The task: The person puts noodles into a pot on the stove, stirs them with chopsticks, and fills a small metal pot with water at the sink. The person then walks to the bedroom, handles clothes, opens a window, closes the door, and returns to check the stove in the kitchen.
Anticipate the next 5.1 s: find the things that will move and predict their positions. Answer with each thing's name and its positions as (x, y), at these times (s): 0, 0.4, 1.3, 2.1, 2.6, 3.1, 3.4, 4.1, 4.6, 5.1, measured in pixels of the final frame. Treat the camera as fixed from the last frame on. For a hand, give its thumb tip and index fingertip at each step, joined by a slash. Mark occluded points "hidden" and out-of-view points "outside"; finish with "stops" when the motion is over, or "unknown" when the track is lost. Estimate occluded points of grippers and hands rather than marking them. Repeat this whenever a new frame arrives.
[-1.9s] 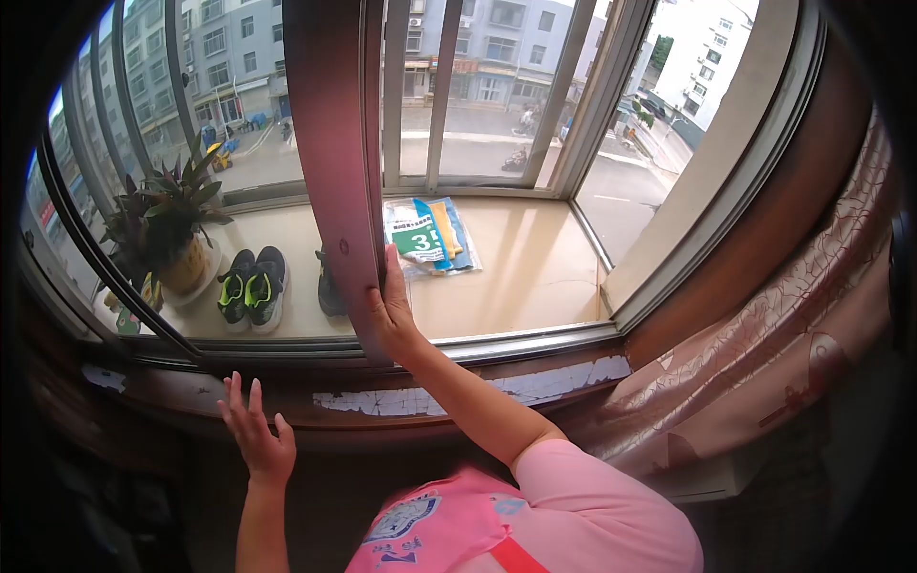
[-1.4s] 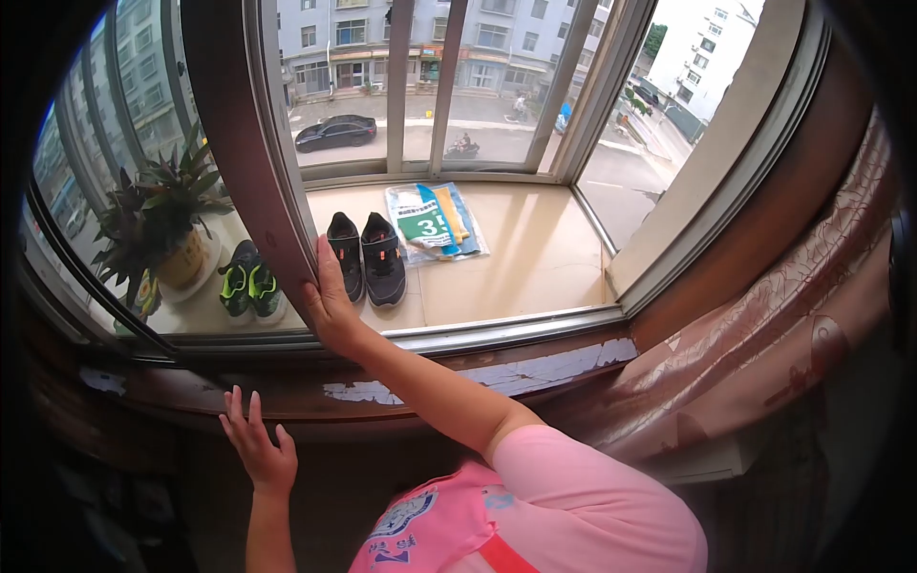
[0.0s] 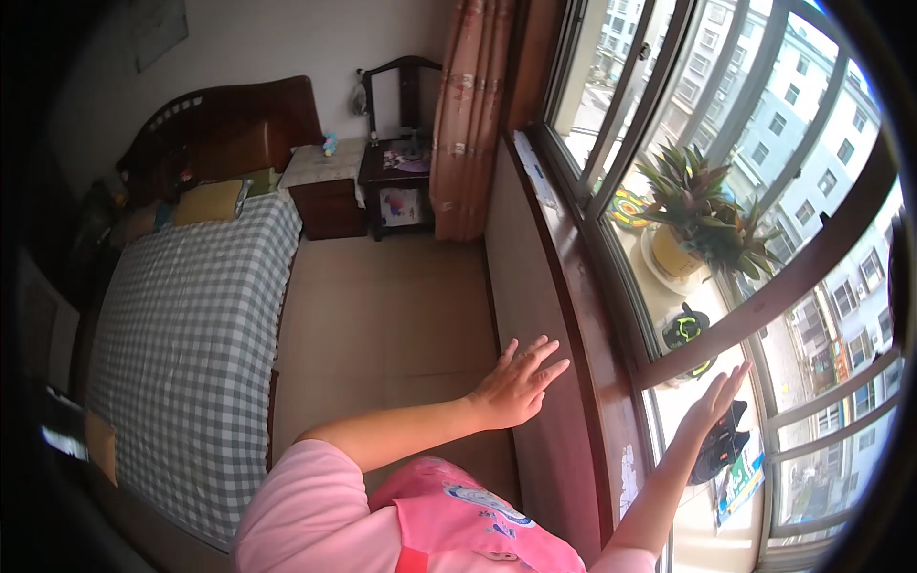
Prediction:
left hand: (540, 390)/(567, 361) (366, 477)/(350, 448) unknown
right hand: (726, 374)/(748, 362) (509, 456)/(509, 427) (146, 537)/(147, 526) unknown

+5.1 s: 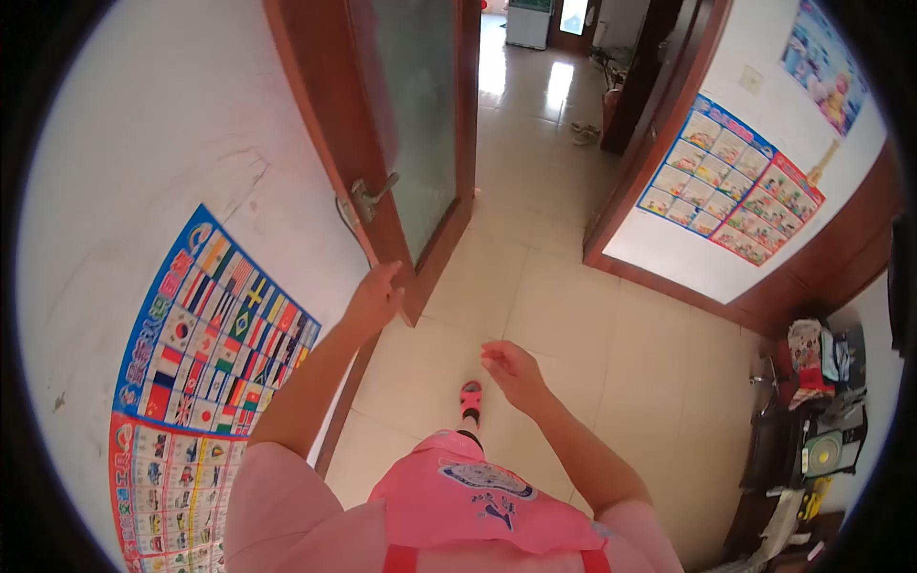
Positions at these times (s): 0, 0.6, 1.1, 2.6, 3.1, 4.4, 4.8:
wooden door with frosted glass: (408, 129) (404, 90) (397, 56) (424, 54) (427, 49) (418, 24) (420, 22)
left hand: (400, 293)/(397, 264) (415, 159)/(408, 163) (429, 151)/(422, 153) (550, 103)/(560, 108) (547, 62)/(563, 61) (527, 40)/(533, 38) (527, 42)/(536, 38)
right hand: (489, 360)/(487, 348) (518, 150)/(513, 147) (452, 130)/(439, 128) (552, 126)/(545, 138) (559, 101)/(558, 109) (556, 71)/(555, 78) (555, 66)/(555, 72)

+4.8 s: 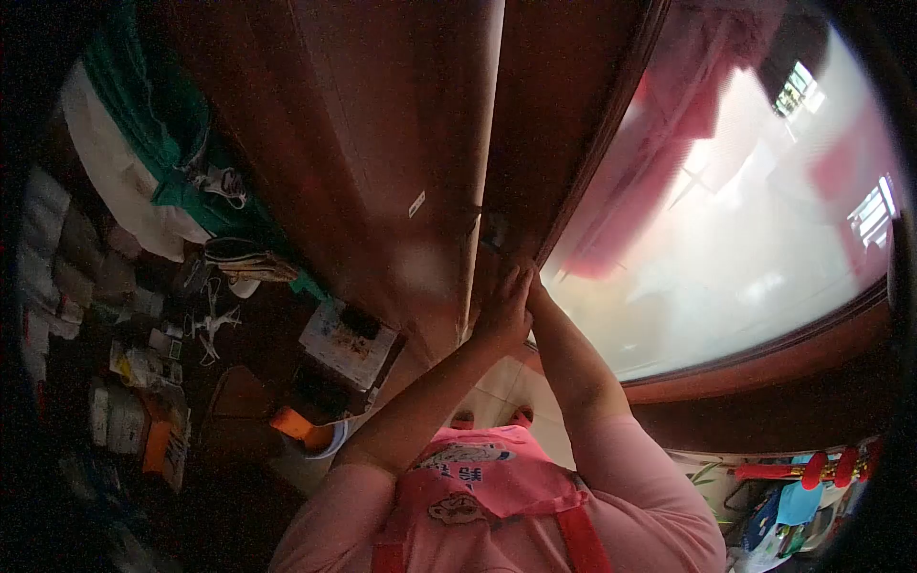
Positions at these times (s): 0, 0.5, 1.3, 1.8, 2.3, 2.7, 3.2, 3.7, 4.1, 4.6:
wooden door with frosted glass: (702, 208) (692, 243) (718, 238) (718, 238) (718, 238) hidden hidden hidden hidden hidden
left hand: (524, 309)/(528, 269) (489, 275)/(493, 234) (539, 291)/(559, 264) outside unknown
right hand: (500, 248)/(506, 236) (487, 238)/(494, 218) (572, 369)/(587, 343) outside outside unknown

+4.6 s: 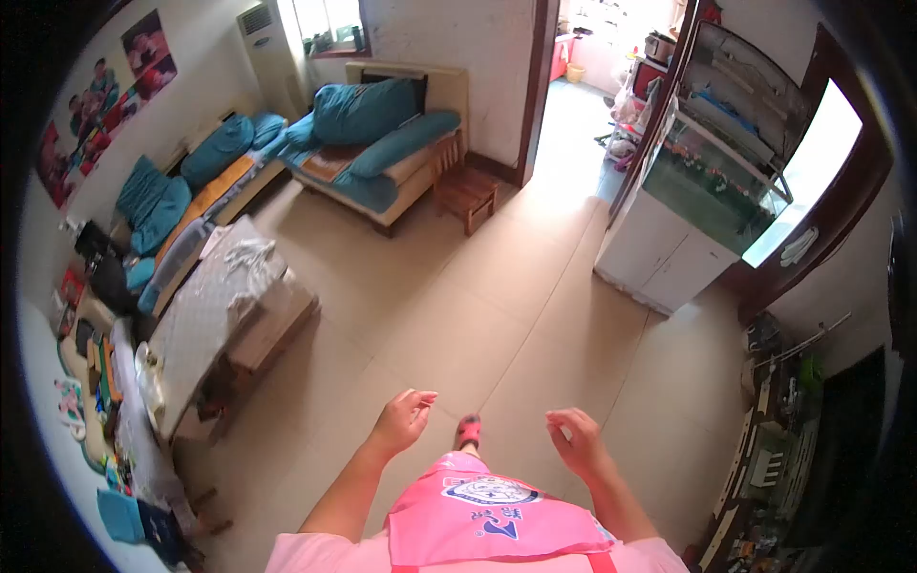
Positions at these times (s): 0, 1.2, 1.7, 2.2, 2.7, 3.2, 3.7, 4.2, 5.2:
left hand: (426, 409)/(434, 394) (584, 61)/(584, 59) (600, 62)/(597, 60) (603, 59)/(601, 59) (591, 48)/(589, 48) (572, 43)/(569, 44) (577, 32)/(576, 34) (573, 27)/(573, 29) (566, 23)/(566, 25)
right hand: (552, 426)/(552, 417) (603, 72)/(602, 70) (613, 58)/(613, 56) (613, 53)/(613, 51) (609, 48)/(609, 47) (591, 40)/(591, 39) (595, 37)/(596, 36) (589, 28)/(588, 27) (570, 24)/(566, 22)

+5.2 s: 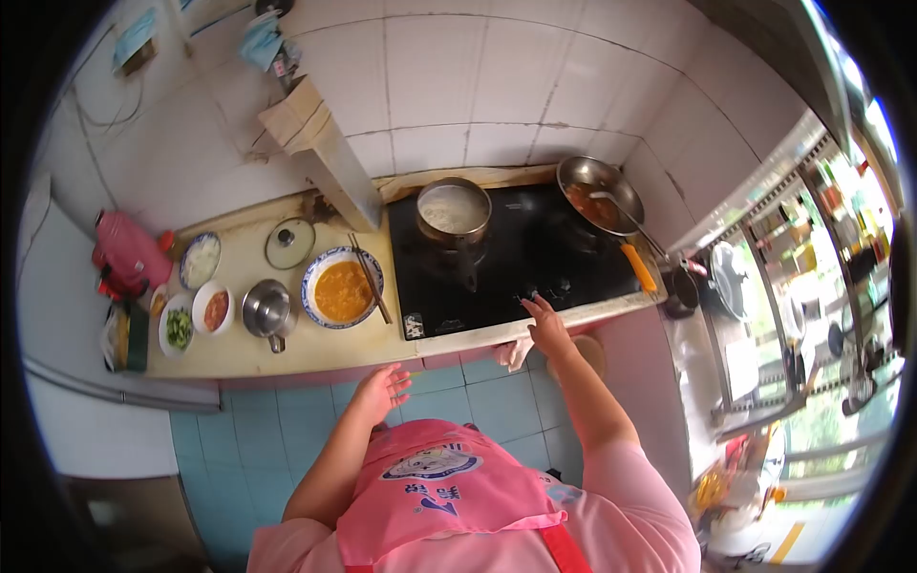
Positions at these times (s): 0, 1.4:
left hand: (390, 367)/(398, 367) (370, 376)/(380, 372)
right hand: (533, 325)/(526, 299) (520, 293)/(525, 279)

